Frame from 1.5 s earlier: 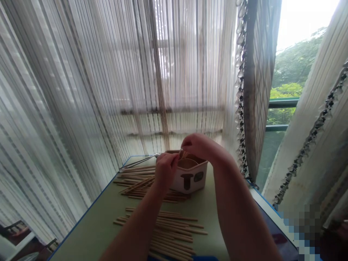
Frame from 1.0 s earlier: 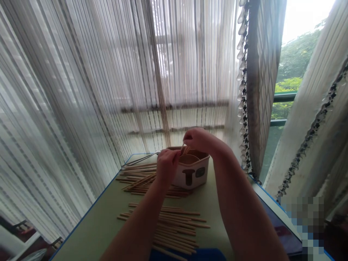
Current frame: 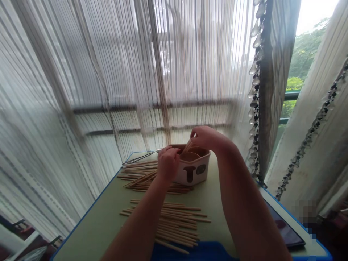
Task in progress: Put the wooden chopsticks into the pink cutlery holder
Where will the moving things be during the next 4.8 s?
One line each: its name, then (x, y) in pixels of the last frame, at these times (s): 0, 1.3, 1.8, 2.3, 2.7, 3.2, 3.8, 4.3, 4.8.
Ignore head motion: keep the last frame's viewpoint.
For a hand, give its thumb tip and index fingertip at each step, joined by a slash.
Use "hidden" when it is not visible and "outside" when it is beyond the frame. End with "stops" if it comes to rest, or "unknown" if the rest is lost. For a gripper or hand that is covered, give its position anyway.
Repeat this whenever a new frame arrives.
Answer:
wooden chopstick: (166, 206) (186, 208) (195, 192) (205, 185) (186, 180) (191, 184) (183, 181) (176, 131) (180, 130)
left hand: (176, 154)/(181, 150) (193, 197)/(193, 193) (192, 194)/(191, 193) (181, 180)/(183, 175) (172, 169)/(170, 163) (181, 177)/(182, 171) (178, 172)/(178, 167) (178, 122)/(179, 122) (181, 124)/(182, 122)
right hand: (194, 140)/(192, 140) (203, 206)/(201, 205) (218, 193)/(213, 191) (233, 191)/(229, 189) (216, 200)/(212, 197) (213, 203)/(209, 199) (212, 205)/(209, 203) (210, 204)/(210, 207) (206, 134)/(208, 132)

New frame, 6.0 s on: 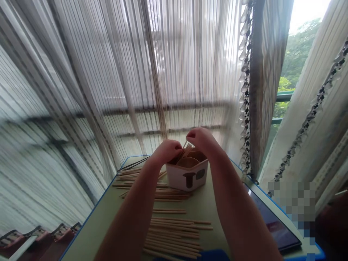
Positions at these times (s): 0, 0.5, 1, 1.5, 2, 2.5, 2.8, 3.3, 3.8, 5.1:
wooden chopstick: hidden hidden hidden hidden hidden hidden hidden (169, 208) (174, 205) (183, 190)
left hand: (182, 151)/(183, 153) (182, 152)/(185, 154) (183, 153)/(185, 155) (180, 151)/(182, 152) (183, 153)/(184, 154) (174, 153)/(173, 150) (163, 164)/(160, 163) (168, 206)/(170, 200) (172, 207)/(171, 200) (162, 194)/(163, 190)
right hand: (189, 138)/(186, 140) (193, 142)/(188, 144) (193, 144)/(187, 144) (191, 143)/(184, 143) (193, 144)/(187, 144) (195, 142)/(188, 139) (187, 187)/(183, 184) (183, 211)/(181, 209) (188, 205)/(185, 203) (204, 182)/(200, 184)

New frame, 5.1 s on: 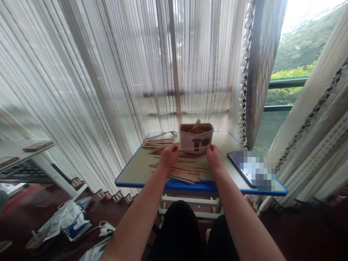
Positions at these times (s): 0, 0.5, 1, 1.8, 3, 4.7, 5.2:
wooden chopstick: (192, 149) (183, 151) (179, 130) (190, 118) (195, 123) (192, 126) (192, 126)
left hand: (178, 150)/(178, 148) (174, 143)/(173, 141) (181, 127)/(183, 129) (191, 120)/(190, 123) (192, 126)/(193, 129) (188, 126)/(187, 129) (185, 128)/(186, 130)
right hand: (208, 144)/(205, 147) (196, 155)/(195, 156) (195, 154)/(194, 155) (199, 127)/(199, 124) (201, 116)/(198, 117) (192, 119)/(193, 119) (193, 117)/(194, 113)

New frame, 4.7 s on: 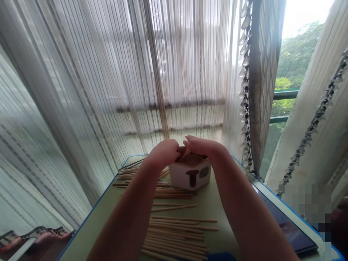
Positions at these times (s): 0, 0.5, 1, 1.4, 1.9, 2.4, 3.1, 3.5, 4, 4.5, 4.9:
wooden chopstick: hidden hidden hidden (179, 219) (194, 201) (195, 199) (185, 207) (154, 197) (180, 225) (196, 220) (200, 201)
left hand: (179, 154)/(177, 157) (174, 157)/(176, 159) (157, 200)/(159, 195) (158, 202)/(161, 199) (168, 204)/(172, 200) (165, 205)/(170, 198) (170, 204)/(170, 198) (158, 196)/(162, 190) (184, 234)/(181, 238) (182, 239)/(185, 235) (176, 213)/(176, 207)
right hand: (184, 142)/(184, 140) (184, 139)/(185, 132) (214, 204)/(207, 198) (212, 218)/(208, 216) (229, 201)/(223, 195) (231, 201)/(225, 191) (207, 223)/(203, 218) (209, 219)/(204, 214) (212, 222)/(205, 199) (225, 211)/(221, 208) (239, 194)/(233, 189)

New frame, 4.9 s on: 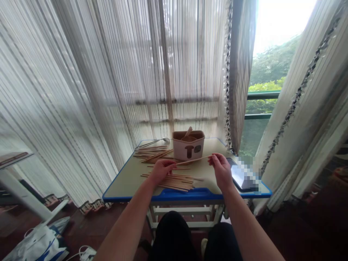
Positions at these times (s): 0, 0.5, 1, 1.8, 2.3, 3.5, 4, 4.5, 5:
wooden chopstick: (191, 161) (181, 123) (188, 124) (187, 133) (186, 133) hidden hidden hidden hidden
wooden chopstick: hidden hidden hidden hidden hidden (182, 163) (166, 152) (177, 158) (177, 153)
left hand: (176, 165)/(177, 165) (171, 146)/(171, 144) (171, 153)/(172, 150) (172, 156)/(172, 156) (176, 171)/(176, 169) (179, 165)/(179, 165) (167, 150)/(164, 143) (172, 152)/(173, 150) (177, 157)/(178, 162)
right hand: (214, 155)/(212, 155) (193, 107)/(192, 107) (194, 111)/(193, 111) (193, 127)/(190, 128) (193, 126)/(191, 126) (186, 164)/(185, 165) (191, 157)/(190, 160) (185, 165)/(186, 167) (188, 155)/(188, 160)

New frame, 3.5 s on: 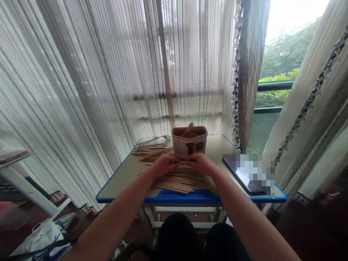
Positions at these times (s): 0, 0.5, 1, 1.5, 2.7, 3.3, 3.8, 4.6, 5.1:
wooden chopstick: (182, 162) (166, 150) (177, 157) (177, 151) (178, 122) (183, 119) (187, 127) stops
left hand: (179, 165)/(180, 164) (166, 148)/(163, 141) (171, 150)/(173, 148) (176, 155)/(178, 161) (168, 149)/(170, 148) (168, 152)/(169, 153) (169, 153)/(170, 155) (171, 155)/(172, 156) (176, 167)/(176, 166)
right hand: (187, 163)/(186, 164) (192, 155)/(192, 159) (185, 164)/(187, 167) (188, 154)/(189, 159) (189, 109)/(187, 108) (186, 107)/(184, 107) (193, 118)/(193, 120) (193, 123)/(190, 124) (195, 115)/(190, 111)

